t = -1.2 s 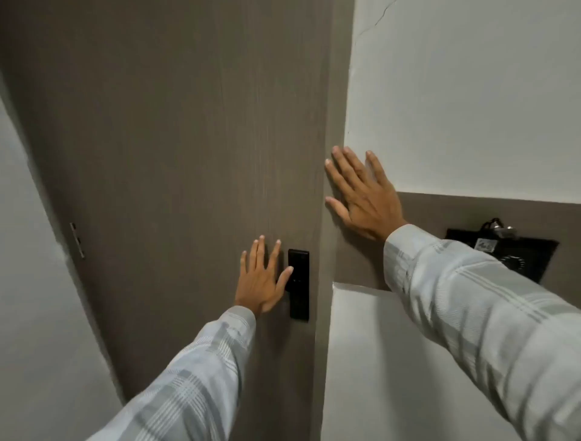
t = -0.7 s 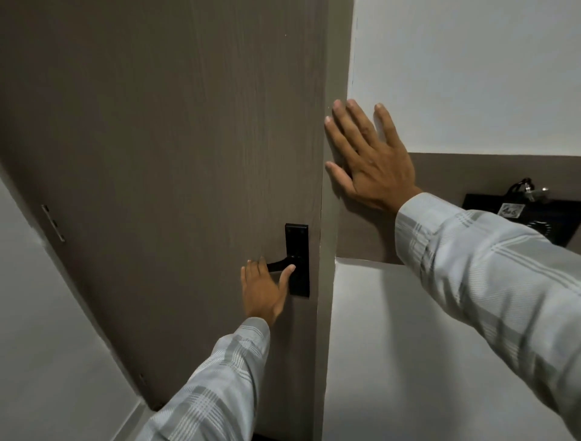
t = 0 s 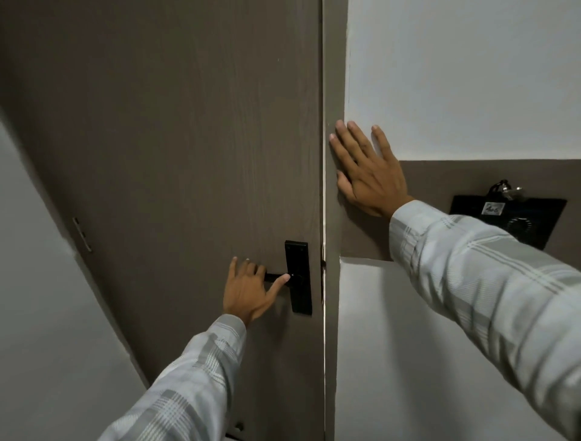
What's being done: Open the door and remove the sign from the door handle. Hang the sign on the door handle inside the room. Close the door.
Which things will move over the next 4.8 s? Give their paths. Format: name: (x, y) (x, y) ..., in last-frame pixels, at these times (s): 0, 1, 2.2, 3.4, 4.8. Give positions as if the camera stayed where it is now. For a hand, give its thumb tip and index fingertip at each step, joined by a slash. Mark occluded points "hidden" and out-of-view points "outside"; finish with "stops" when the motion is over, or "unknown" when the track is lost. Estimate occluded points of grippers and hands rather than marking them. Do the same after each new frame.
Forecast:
brown wooden door with black handle: (200, 191) (197, 228) (155, 294) hidden (161, 296)
white do-not-disturb door hanger sign: hidden (291, 333) (373, 390) outside hidden
left hand: (285, 276)/(262, 280) (240, 314)/(210, 280) (384, 400)/(397, 426) outside (233, 411)/(202, 359)
right hand: (341, 170)/(336, 131) (307, 345)/(293, 297) (421, 439)/(422, 431) outside (280, 315)/(273, 259)

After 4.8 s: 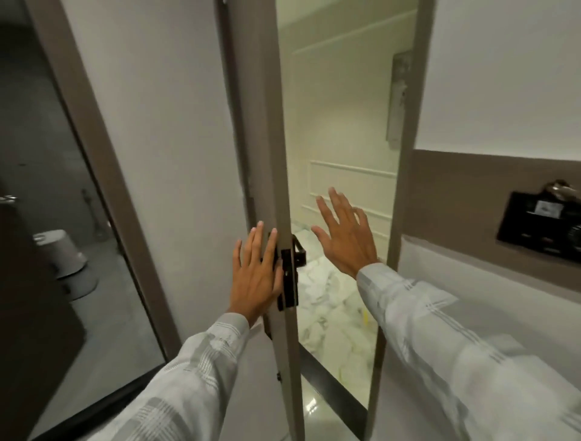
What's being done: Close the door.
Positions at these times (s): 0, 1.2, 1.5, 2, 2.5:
brown wooden door with black handle: (268, 209) (309, 169) (313, 173) (316, 168) (305, 159)
left hand: (277, 264)/(271, 232) (336, 236)/(330, 215) (343, 237)/(339, 220) (361, 229)/(358, 210) (361, 194)/(362, 176)
right hand: (315, 228)/(321, 198) (362, 178)/(354, 149) (379, 175)/(373, 148) (382, 166)/(388, 143) (379, 158)/(383, 135)

